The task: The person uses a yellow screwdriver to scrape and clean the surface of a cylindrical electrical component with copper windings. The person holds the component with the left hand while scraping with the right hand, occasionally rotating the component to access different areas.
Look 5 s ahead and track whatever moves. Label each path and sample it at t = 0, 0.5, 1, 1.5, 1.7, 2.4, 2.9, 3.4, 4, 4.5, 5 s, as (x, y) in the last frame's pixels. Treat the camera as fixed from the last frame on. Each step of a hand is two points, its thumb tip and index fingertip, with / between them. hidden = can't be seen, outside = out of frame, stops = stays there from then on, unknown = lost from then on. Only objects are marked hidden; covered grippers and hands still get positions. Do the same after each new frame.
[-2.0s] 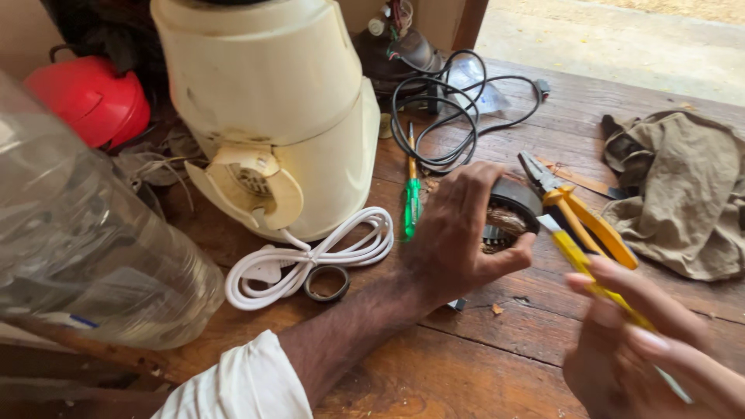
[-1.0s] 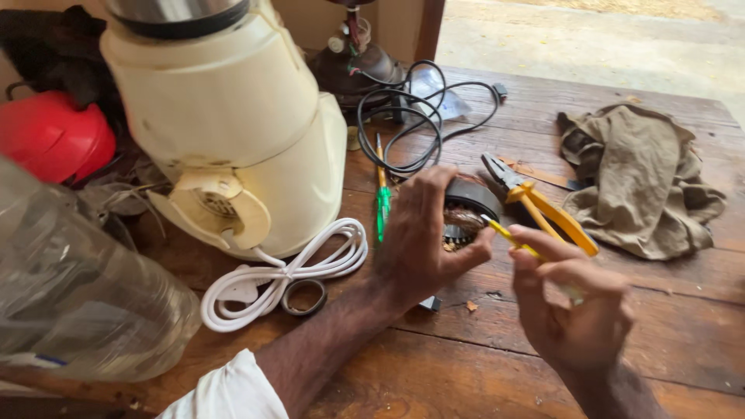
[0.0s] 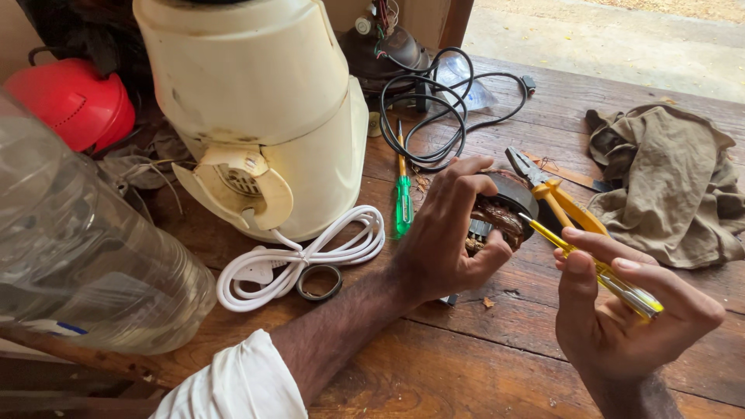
cylindrical motor stator with copper windings: (501, 214) (503, 214) (501, 212) (496, 208) (497, 210) (494, 208) (486, 205) (490, 206) (495, 203) stops
yellow screwdriver: (596, 270) (594, 271) (562, 268) (583, 262) (618, 255) (602, 236) (608, 239) (602, 246) (610, 251) (598, 250) (591, 246)
left hand: (495, 232)/(492, 190) (498, 228)/(493, 188) (494, 224)/(504, 167) (500, 234)/(484, 158) (515, 241)/(489, 159) (512, 235)/(481, 153) (482, 228)/(476, 172) (507, 237)/(486, 163) (486, 224)/(492, 175) (501, 237)/(498, 170) (501, 223)/(496, 176)
right hand: (573, 258)/(638, 265) (573, 259)/(635, 267) (552, 261)/(584, 265) (567, 252)/(589, 247) (604, 241)/(665, 244) (585, 239)/(640, 241) (594, 248)/(643, 237) (585, 249)/(641, 242) (591, 247)/(645, 244) (583, 244)/(635, 240) (575, 238)/(621, 231)

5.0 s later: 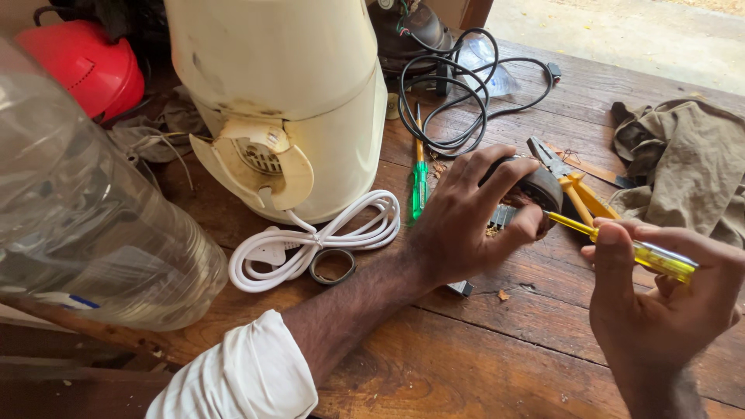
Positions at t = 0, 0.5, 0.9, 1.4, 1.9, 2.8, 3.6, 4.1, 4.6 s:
cylindrical motor stator with copper windings: (526, 198) (522, 207) (518, 205) (509, 202) (514, 206) (513, 209) (504, 194) (501, 185) (498, 188)
yellow screwdriver: (626, 247) (628, 247) (625, 224) (575, 194) (566, 245) (569, 227) (527, 183) (509, 169) (711, 220)
left hand: (530, 217)/(528, 168) (530, 175)/(521, 157) (539, 153)/(534, 166) (521, 151)/(515, 164) (532, 154)/(521, 175) (539, 154)/(518, 175) (548, 122)/(511, 164) (520, 114)/(504, 137) (523, 115)/(491, 153)
right hand: (610, 237)/(661, 234) (596, 233)/(627, 235) (608, 210)/(627, 215) (562, 179)/(581, 182) (556, 237)/(585, 241) (589, 241)/(575, 245) (532, 210)/(544, 252) (522, 194)/(523, 220) (685, 242)/(697, 261)

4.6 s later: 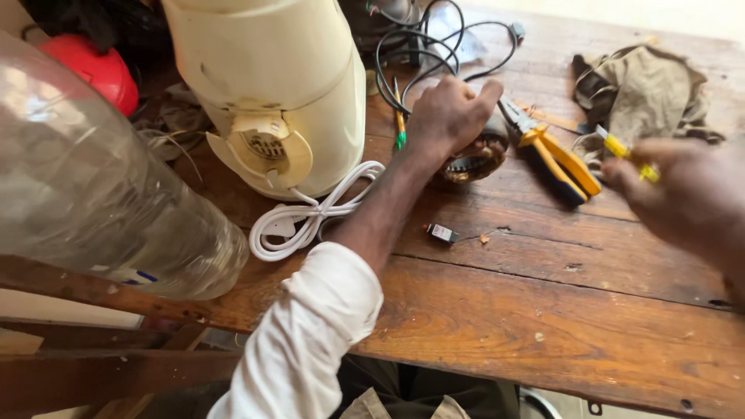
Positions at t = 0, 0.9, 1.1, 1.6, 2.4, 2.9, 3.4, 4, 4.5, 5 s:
yellow screwdriver: (623, 152) (535, 174) (542, 174) (551, 187) (537, 195) stops
left hand: (490, 86)/(468, 120) (474, 150)/(473, 94) (454, 154)/(464, 93) (448, 156)/(458, 98) (460, 156)/(464, 100) (454, 164)/(471, 108) (459, 168)/(472, 111) (457, 169)/(471, 112) stops
right hand: (614, 172)/(627, 185) (515, 165)/(529, 152) (520, 162)/(536, 147) (535, 185)/(541, 157) (484, 180)/(520, 141) (513, 169)/(523, 166) (533, 160)/(537, 159) (564, 160)/(568, 163) (586, 151)/(581, 149) (576, 169)/(570, 166)

